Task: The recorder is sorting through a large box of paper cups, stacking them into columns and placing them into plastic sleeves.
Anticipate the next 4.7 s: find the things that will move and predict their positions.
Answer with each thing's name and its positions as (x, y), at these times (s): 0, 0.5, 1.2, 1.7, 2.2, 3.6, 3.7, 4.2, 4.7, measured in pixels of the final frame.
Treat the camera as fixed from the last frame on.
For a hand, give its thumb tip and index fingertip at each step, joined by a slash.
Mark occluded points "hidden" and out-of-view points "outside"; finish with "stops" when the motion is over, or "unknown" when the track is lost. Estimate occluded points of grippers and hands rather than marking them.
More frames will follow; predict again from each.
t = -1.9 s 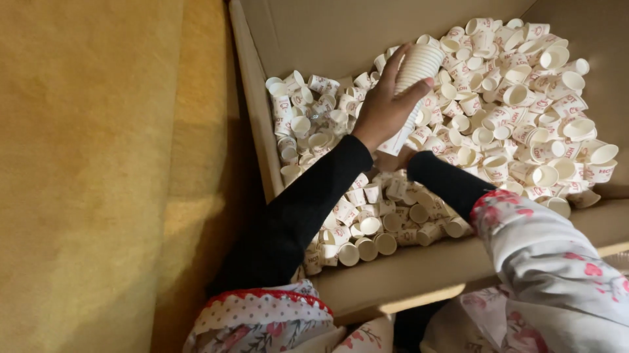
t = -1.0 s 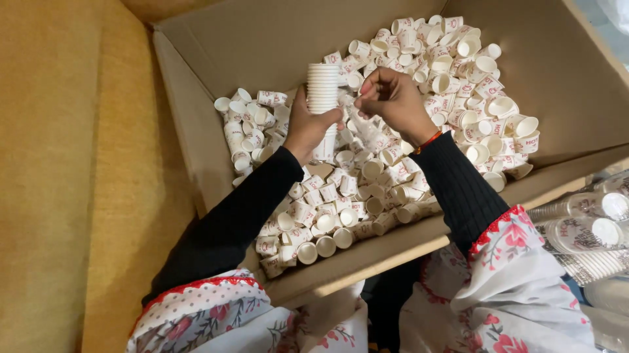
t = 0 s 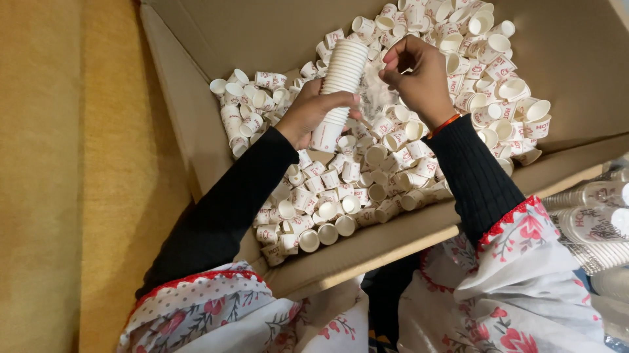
stack of white paper cups: (338, 93) (342, 96) (405, 44) (385, 52) (407, 37) (348, 69) (361, 71) (356, 79) (354, 99)
clear printed plastic sleeve: (374, 96) (357, 95) (335, 95) (342, 109) (356, 104) (365, 103) (363, 106) (358, 106) (354, 109)
left hand: (356, 101)/(356, 92) (319, 61)/(350, 70) (327, 76)/(338, 75) (335, 93)/(348, 79) (333, 67)/(347, 73) (337, 81)/(341, 73) (332, 74)/(346, 74) (342, 85)/(345, 100) (342, 91)/(335, 96)
right hand: (380, 74)/(387, 64) (333, 120)/(362, 35) (392, 62)/outside (367, 77)/(436, 11) (380, 65)/(463, 10) (377, 77)/(376, 57) (378, 79)/(379, 60) (375, 88)/(375, 70) (372, 88)/(374, 73)

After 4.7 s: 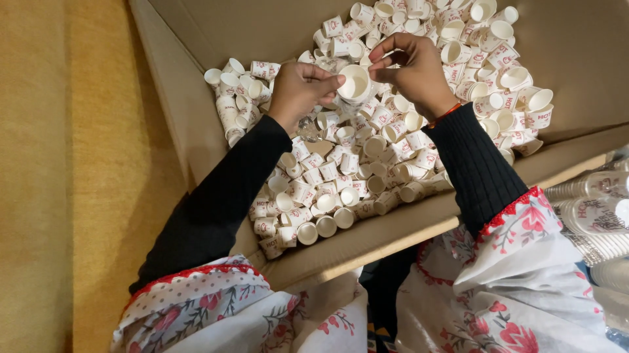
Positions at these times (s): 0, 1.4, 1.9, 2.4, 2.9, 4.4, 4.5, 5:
stack of white paper cups: (355, 86) (364, 103) (336, 108) (336, 129) (442, 201) (551, 215) stops
clear printed plastic sleeve: (355, 96) (364, 106) (336, 113) (336, 129) (442, 206) (551, 215) stops
left hand: (342, 78)/(335, 83) (358, 87)/(350, 83) (322, 67)/(317, 63) (358, 80)/(354, 72) (452, 132)/(442, 159) (315, 78)/(303, 67) (317, 73)/(306, 64) (299, 60)/(289, 41)
right hand: (374, 75)/(375, 58) (366, 63)/(377, 50) (332, 108)/(339, 86) (352, 77)/(360, 61) (426, 192)/(453, 172) (359, 62)/(349, 41) (356, 57)/(345, 46) (353, 87)/(351, 74)

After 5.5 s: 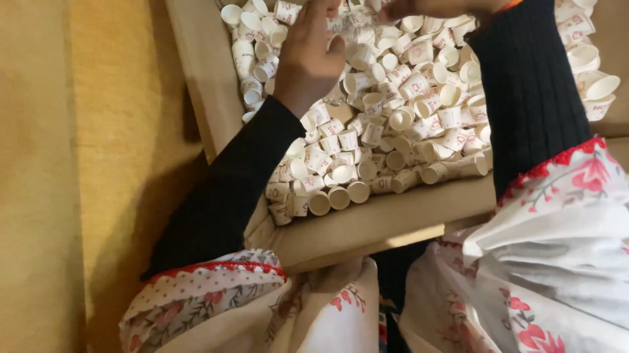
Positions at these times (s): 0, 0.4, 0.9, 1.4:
white paper cup with red print: hidden (434, 57) (416, 75) (420, 69)
white paper cup with red print: hidden hidden (338, 78) (403, 73)
left hand: (337, 39)/(335, 4) (321, 77)/(318, 63) (334, 74)/(322, 73) (399, 77)/(389, 72)
right hand: (387, 28)/(397, 14) (428, 79)/(434, 34) (423, 92)/(423, 60) (403, 99)/(408, 56)

